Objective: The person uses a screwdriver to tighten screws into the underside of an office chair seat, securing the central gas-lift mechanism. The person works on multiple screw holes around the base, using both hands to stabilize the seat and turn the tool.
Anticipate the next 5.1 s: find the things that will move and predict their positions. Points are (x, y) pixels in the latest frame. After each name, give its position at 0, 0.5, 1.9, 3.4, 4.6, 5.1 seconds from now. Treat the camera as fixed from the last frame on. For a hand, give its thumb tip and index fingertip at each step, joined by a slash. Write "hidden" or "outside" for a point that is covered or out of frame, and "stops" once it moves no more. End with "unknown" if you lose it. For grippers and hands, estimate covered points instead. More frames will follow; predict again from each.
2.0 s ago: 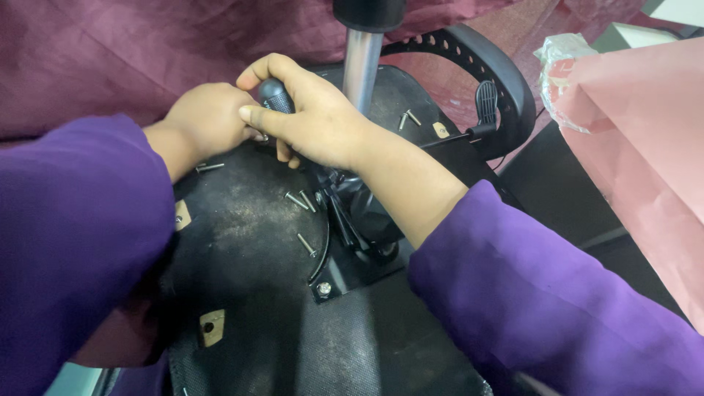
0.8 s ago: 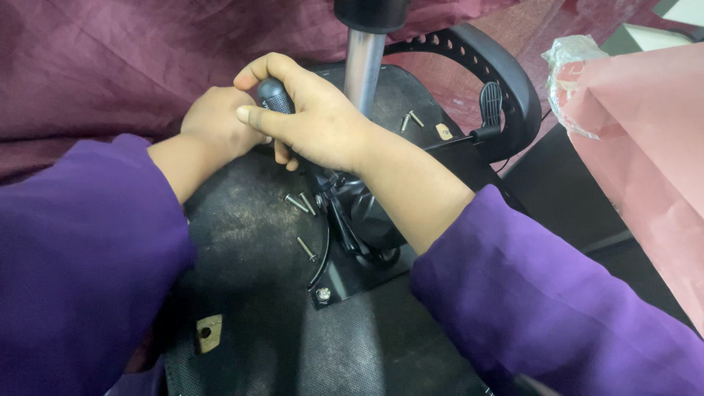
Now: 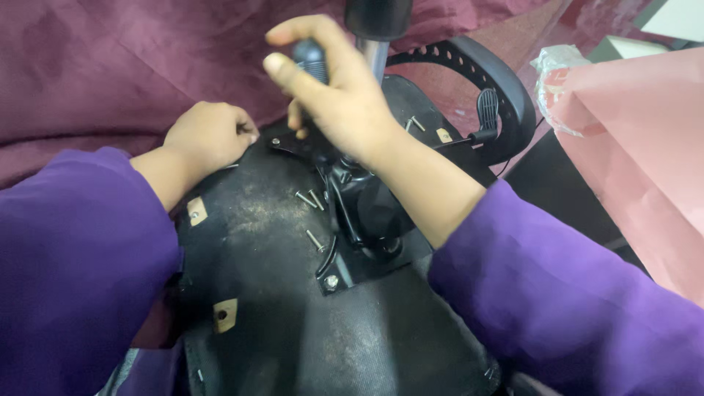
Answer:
black-handled screwdriver: (309, 70) (326, 170) (320, 270) (215, 205) (165, 237) (182, 213)
silver screw: hidden hidden (220, 270) (214, 286) (200, 290) (208, 286)
left hand: (253, 143)/(254, 136) (206, 214)/(222, 204) (215, 268)/(222, 247) (222, 296)/(208, 289) (209, 290)/(194, 285) (213, 292)/(202, 279)
right hand: (270, 70)/(275, 45) (313, 139)/(363, 46) (288, 253)/(323, 185) (180, 188)/(218, 85) (128, 243)/(124, 133) (148, 199)/(167, 111)

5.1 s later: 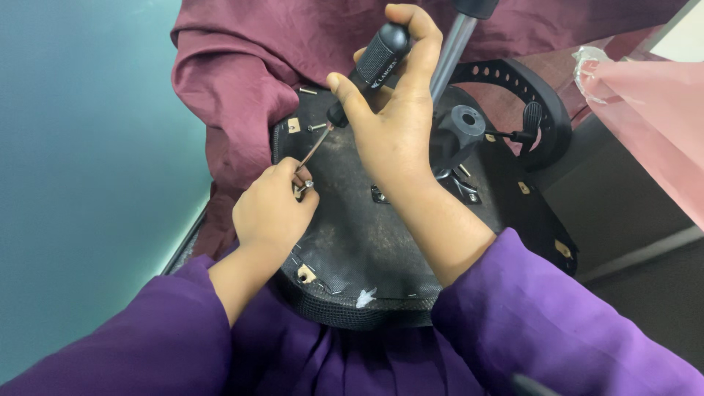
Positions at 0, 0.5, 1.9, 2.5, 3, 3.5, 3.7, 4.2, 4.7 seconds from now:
black-handled screwdriver: (354, 90) (348, 97) (330, 85) (311, 78) (327, 77) (377, 122) (373, 143) (343, 173) (329, 149)
left hand: (309, 190)/(304, 180) (312, 183)/(305, 171) (306, 182)/(298, 174) (307, 183)/(300, 175) (307, 184)/(301, 174) (310, 195)/(296, 155) (313, 190)/(302, 169) (318, 206)/(288, 157) (330, 214)/(298, 157)
right hand: (332, 84)/(389, 21) (326, 91)/(380, 25) (325, 81)/(343, 3) (306, 41)/outside (311, 34)/outside (396, 88)/(427, 80) (368, 144)/(406, 136) (337, 199)/(336, 179) (305, 190)/(317, 192)

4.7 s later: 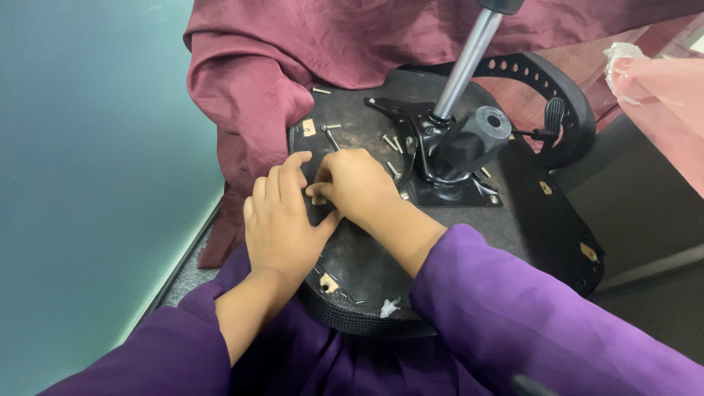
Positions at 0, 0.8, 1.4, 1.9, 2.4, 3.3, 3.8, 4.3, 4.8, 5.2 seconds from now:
silver screw: (312, 190) (309, 199) (313, 192) hidden hidden (319, 197) (322, 196) (328, 207) stops
left hand: (338, 214)/(306, 157) (332, 219)/(305, 186) (326, 207)/(298, 210) (331, 210)/(281, 194) (330, 219)/(311, 183) (328, 223)/(313, 180) (332, 219)/(311, 183) (331, 230)/(321, 199) (334, 237)/(320, 203) (329, 234)/(318, 211)
right hand: (312, 190)/(324, 192) (310, 200)/(332, 197) (315, 195)/(314, 186) (312, 191)/(317, 191) (318, 193)/(329, 200) (321, 182)/(332, 202) (323, 198)/(334, 200) (330, 213)/(341, 203) (334, 225)/(344, 223) (332, 218)/(336, 212)

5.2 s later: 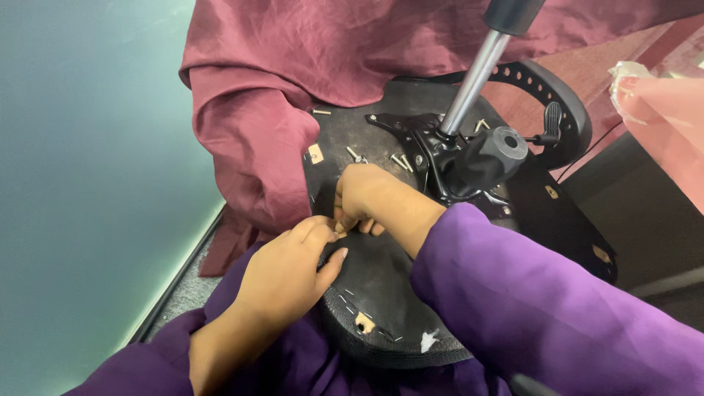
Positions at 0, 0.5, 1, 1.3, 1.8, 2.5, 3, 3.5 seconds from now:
black-handled screwdriver: (365, 161) (365, 161) (365, 161) (387, 189) (407, 183) (389, 155) (373, 177) (399, 146)
left hand: (342, 254)/(329, 230) (331, 245)/(327, 229) (327, 244)/(328, 223) (327, 242)/(329, 219) (323, 240)/(332, 216) (329, 238)/(337, 220) (326, 244)/(338, 215) (335, 234)/(331, 216)
right hand: (340, 234)/(343, 227) (343, 222)/(346, 213) (342, 219)/(344, 215) (373, 204)/(373, 177) (398, 182)/(406, 156) (386, 143)/(383, 136) (361, 180)/(380, 152) (394, 134)/(421, 95)

